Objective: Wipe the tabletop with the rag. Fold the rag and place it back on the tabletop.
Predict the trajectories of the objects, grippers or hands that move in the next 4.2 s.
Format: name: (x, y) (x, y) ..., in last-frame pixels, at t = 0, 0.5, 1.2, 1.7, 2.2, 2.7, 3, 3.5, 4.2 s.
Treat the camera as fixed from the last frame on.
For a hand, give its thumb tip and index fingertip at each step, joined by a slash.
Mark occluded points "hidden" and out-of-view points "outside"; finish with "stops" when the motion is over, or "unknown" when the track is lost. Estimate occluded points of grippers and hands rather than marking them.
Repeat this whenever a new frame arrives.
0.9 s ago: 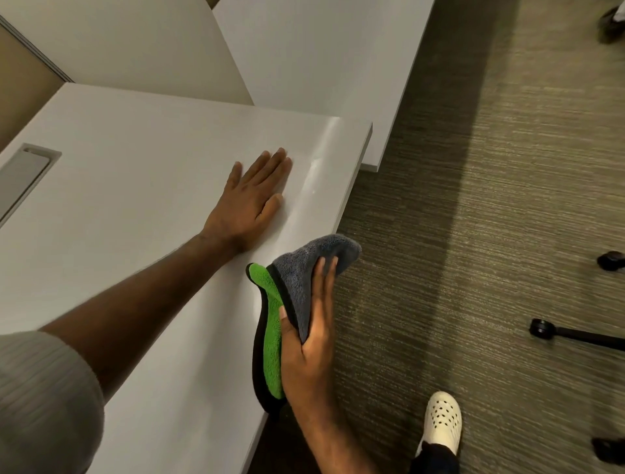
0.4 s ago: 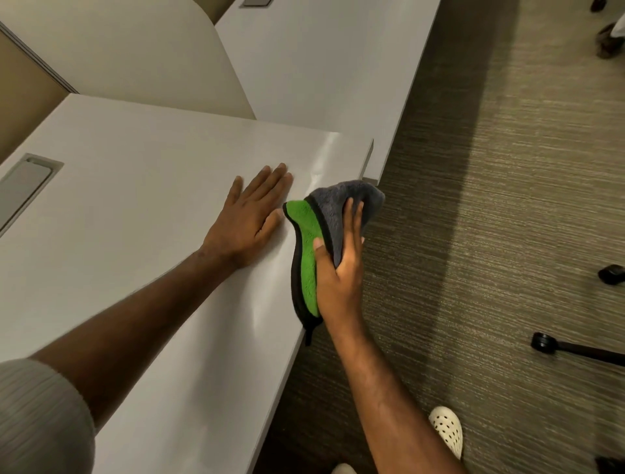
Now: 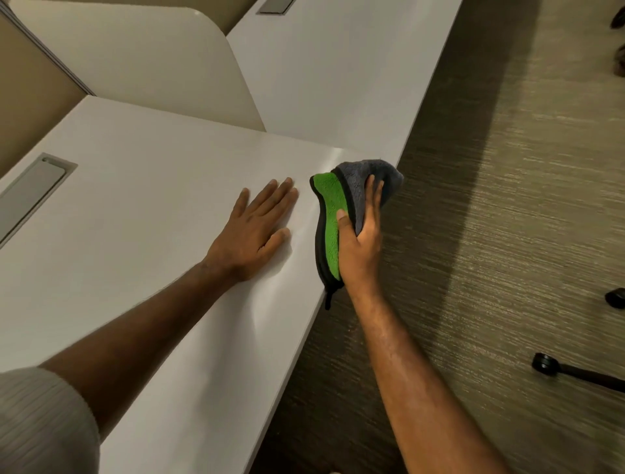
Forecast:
gray and green rag: (349, 213) (363, 174) (340, 70) (229, 121) (205, 168) (208, 188) (205, 178) (193, 153) (181, 156)
left hand: (285, 225)/(292, 188) (287, 227)/(292, 188) (295, 227)/(292, 188) (176, 149)/(196, 152) (147, 198)/(134, 196) (157, 220)/(142, 209) (164, 185)/(142, 177) (185, 154)/(148, 140) (124, 156)/(98, 145)
right hand: (339, 208)/(373, 177) (358, 168)/(378, 139) (332, 47)/(323, 33) (224, 53)/(219, 103) (214, 91)/(200, 147) (234, 163)/(215, 157) (214, 168)/(198, 164) (193, 156)/(174, 155) (174, 148)/(176, 160)

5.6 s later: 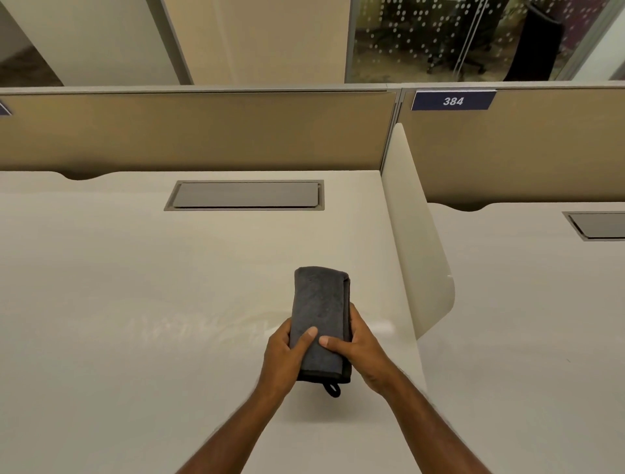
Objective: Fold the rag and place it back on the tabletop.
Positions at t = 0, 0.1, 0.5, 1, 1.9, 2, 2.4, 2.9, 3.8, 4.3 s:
gray and green rag: (321, 324) (321, 321) (336, 336) (313, 340) (312, 332) (312, 332) (315, 331) (293, 330) (340, 221) (348, 189)
left hand: (314, 324)/(308, 318) (312, 323)/(308, 314) (323, 334)/(325, 319) (287, 322)/(280, 317) (287, 327)/(286, 316) (287, 322)/(287, 309) (304, 350)/(302, 355) (305, 319)/(304, 296) (337, 213)/(328, 205) (346, 190)/(333, 179)
right hand: (317, 334)/(329, 300) (322, 318)/(331, 293) (329, 296)/(319, 268) (328, 311)/(333, 308) (346, 303)/(337, 295) (346, 297)/(339, 289) (338, 313)/(352, 296) (306, 308)/(303, 291) (337, 221)/(355, 207) (345, 187)/(360, 179)

